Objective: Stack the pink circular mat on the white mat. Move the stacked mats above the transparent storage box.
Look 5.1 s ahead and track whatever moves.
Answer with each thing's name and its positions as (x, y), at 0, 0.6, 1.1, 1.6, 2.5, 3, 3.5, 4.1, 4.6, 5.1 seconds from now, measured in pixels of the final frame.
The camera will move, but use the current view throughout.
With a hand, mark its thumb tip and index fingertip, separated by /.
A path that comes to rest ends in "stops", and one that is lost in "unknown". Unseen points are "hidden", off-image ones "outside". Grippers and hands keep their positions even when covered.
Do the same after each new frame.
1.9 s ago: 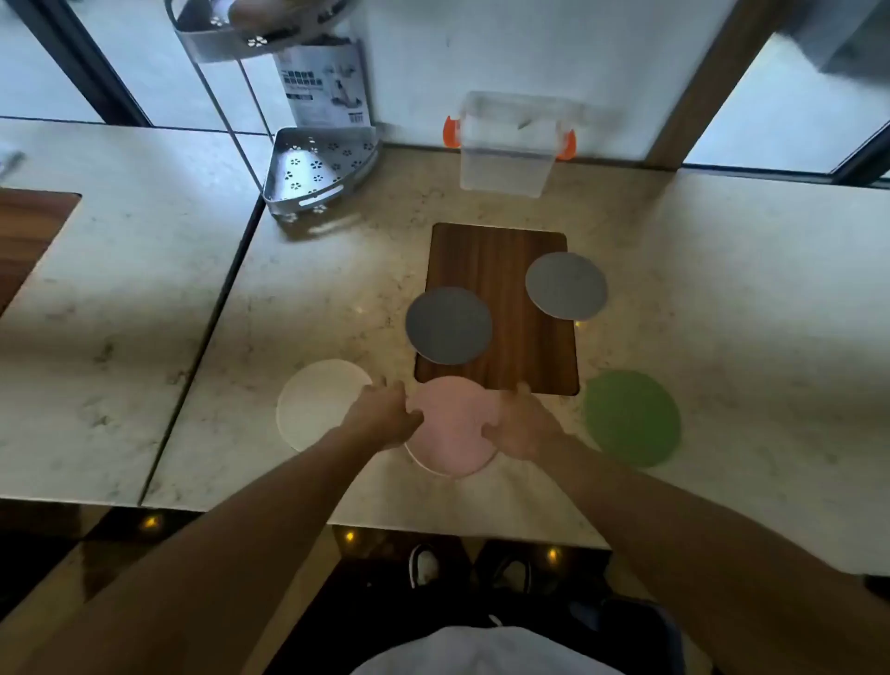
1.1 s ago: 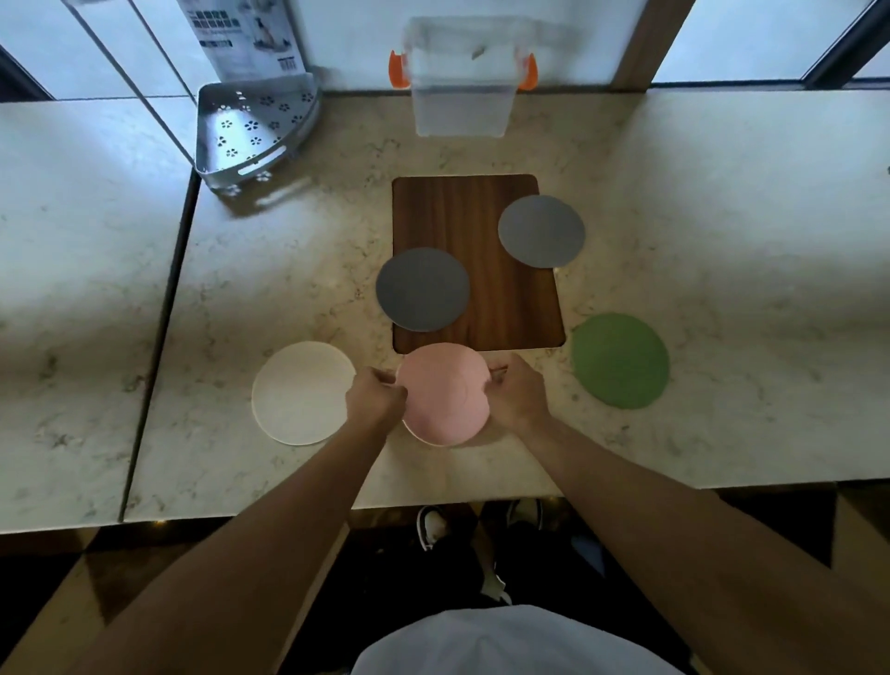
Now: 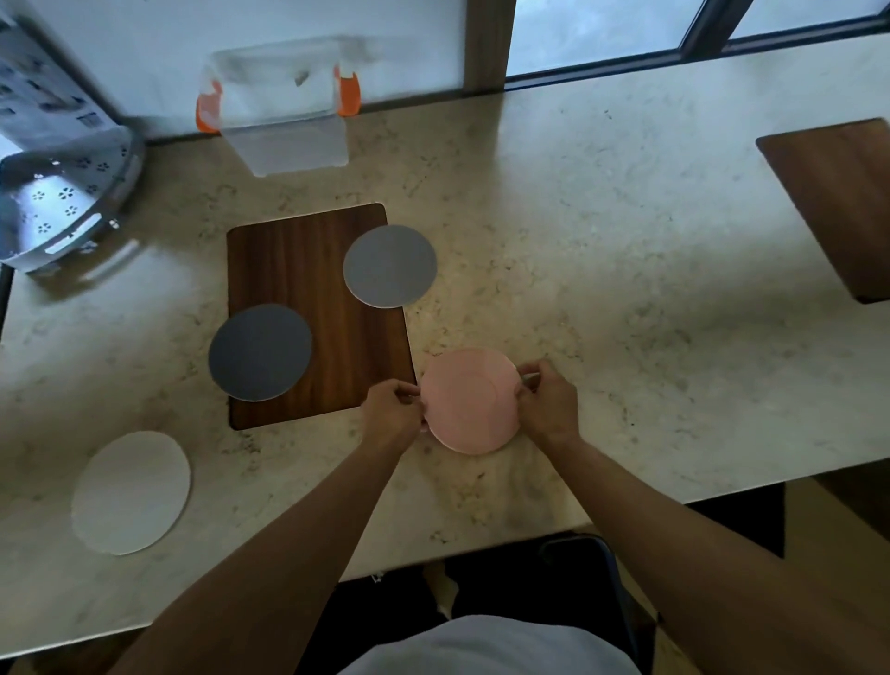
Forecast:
pink round mat: (471, 399) (471, 400) (463, 403) (331, 379) (257, 351) (255, 350) (201, 393) (114, 492) (113, 500) (122, 502)
left hand: (418, 410)/(420, 398) (427, 405)/(427, 400) (417, 408)/(416, 400) (275, 402)/(281, 389) (199, 364)/(212, 355) (204, 369)/(215, 372) (145, 417)/(153, 402) (54, 535)/(58, 516) (45, 543)/(57, 521) (62, 540)/(69, 523)
right hand: (521, 388)/(517, 376) (519, 378)/(523, 375) (505, 373)/(508, 367) (365, 341)/(368, 337) (292, 314)/(301, 312) (291, 322)/(301, 320) (236, 350)/(240, 356) (156, 442)/(158, 445) (158, 446)/(167, 443) (160, 452)/(169, 445)

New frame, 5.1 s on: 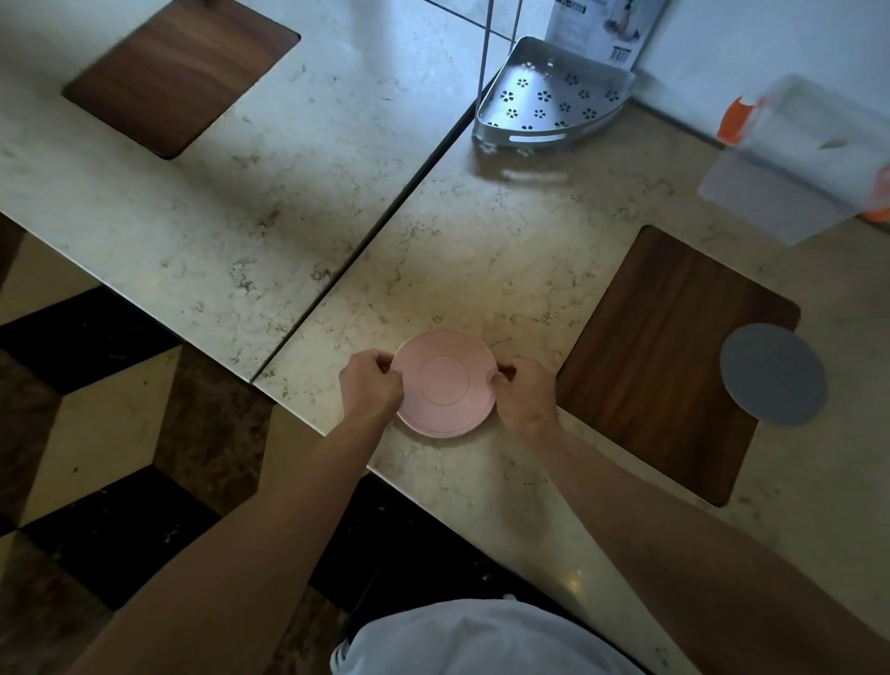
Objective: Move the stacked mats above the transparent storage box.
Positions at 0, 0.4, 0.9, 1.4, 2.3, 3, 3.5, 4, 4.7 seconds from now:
pink round mat: (444, 381) (444, 379) (446, 383) (539, 368) (772, 369) (776, 368) (777, 371) (775, 373) (785, 364)
left hand: (394, 374)/(402, 363) (395, 369)/(396, 363) (400, 375)/(397, 378) (504, 349)/(509, 354) (731, 343)/(727, 331) (736, 343)/(732, 335) (730, 342)/(733, 349) (734, 347)/(722, 340) (741, 328)/(745, 326)
right hand: (497, 370)/(498, 366) (495, 365)/(501, 367) (496, 370)/(502, 371) (591, 358)/(588, 356) (841, 378)/(826, 376) (843, 377)/(831, 371) (844, 388)/(826, 383) (837, 386)/(817, 396) (844, 376)/(832, 380)

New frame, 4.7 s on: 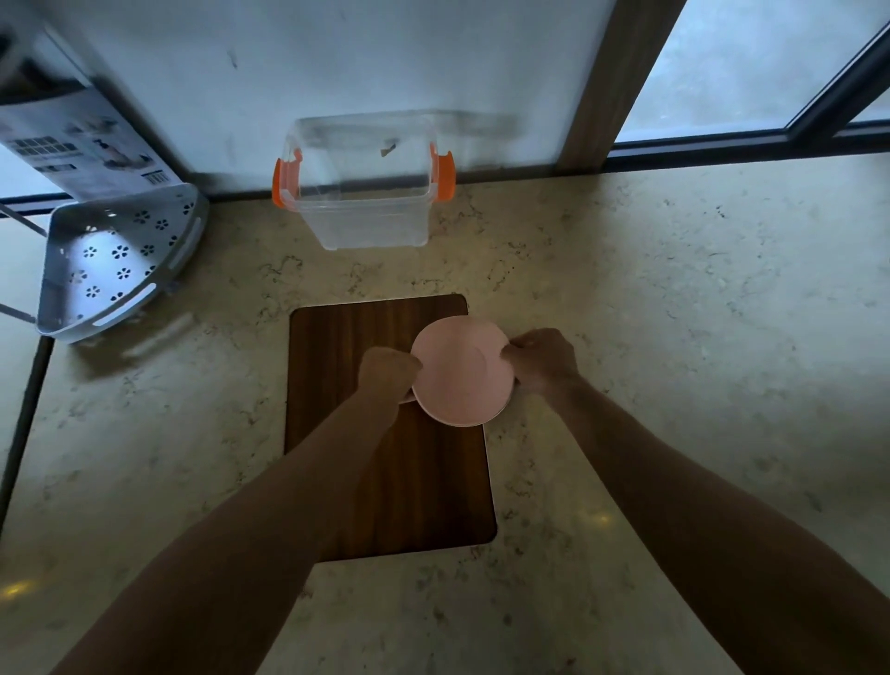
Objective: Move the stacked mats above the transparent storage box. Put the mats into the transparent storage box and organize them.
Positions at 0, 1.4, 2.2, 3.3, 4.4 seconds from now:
pink round mat: (462, 370) (357, 132) (365, 152) (342, 139) (336, 147)
left hand: (413, 361)/(410, 361) (307, 140)/(312, 131) (316, 153)/(318, 144) (267, 124)/(258, 106) outside
right hand: (506, 352)/(503, 359) (405, 132)/(404, 117) (406, 144)/(413, 139) (357, 138)/(374, 105) outside/(18, 144)

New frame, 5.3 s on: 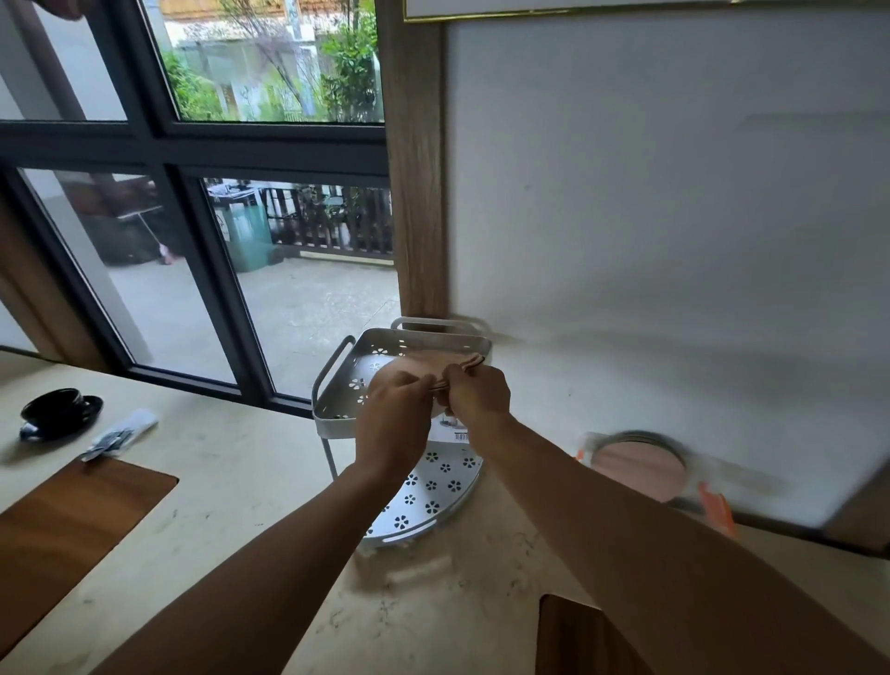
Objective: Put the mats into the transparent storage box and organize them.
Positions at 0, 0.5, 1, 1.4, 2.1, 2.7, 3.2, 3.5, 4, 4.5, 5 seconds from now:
bunch of pink lettered mats with hanging tabs: (421, 370) (486, 369) (608, 511) (657, 501) (636, 462) (627, 472) stops
left hand: (425, 392)/(436, 388) (466, 380)/(463, 369) (573, 469)/(574, 415) (631, 475)/(631, 469) (615, 429)/(616, 434) (607, 440)/(611, 436) (607, 440)/(610, 437) (607, 441)/(612, 435) (603, 449)/(607, 436) stops
right hand: (452, 371)/(447, 383) (520, 354)/(522, 375) (658, 467)/(696, 495) (720, 454)/(716, 463) (683, 425)/(678, 429) (670, 444)/(667, 438) (665, 465)/(670, 445) (675, 463)/(681, 459) stops

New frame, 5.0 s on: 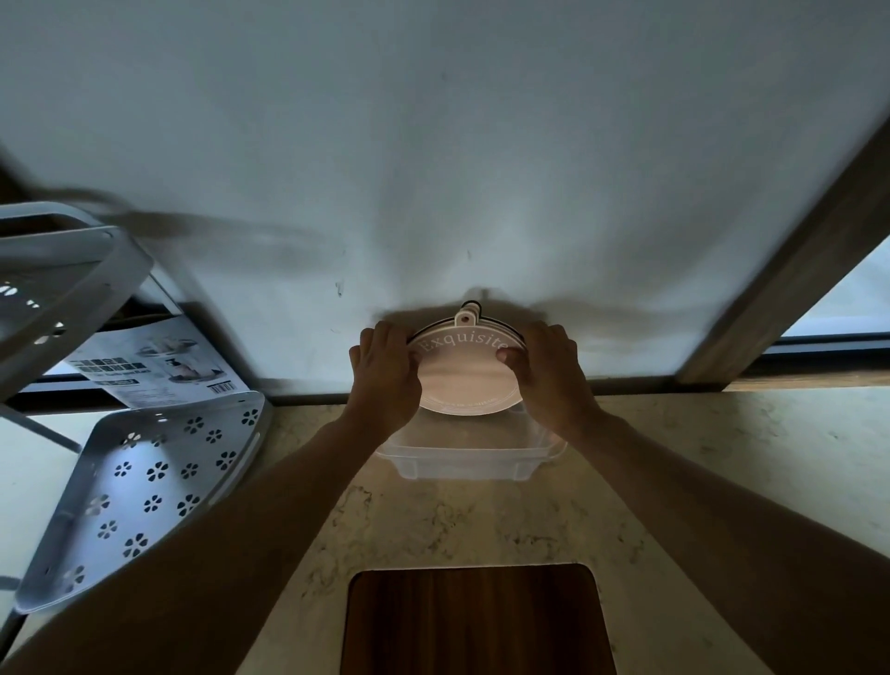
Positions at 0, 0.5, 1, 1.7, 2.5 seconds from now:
left hand: (405, 357)/(409, 340) (403, 344)/(409, 328) (407, 356)/(415, 332) (417, 349)/(418, 334) (423, 352)/(423, 331)

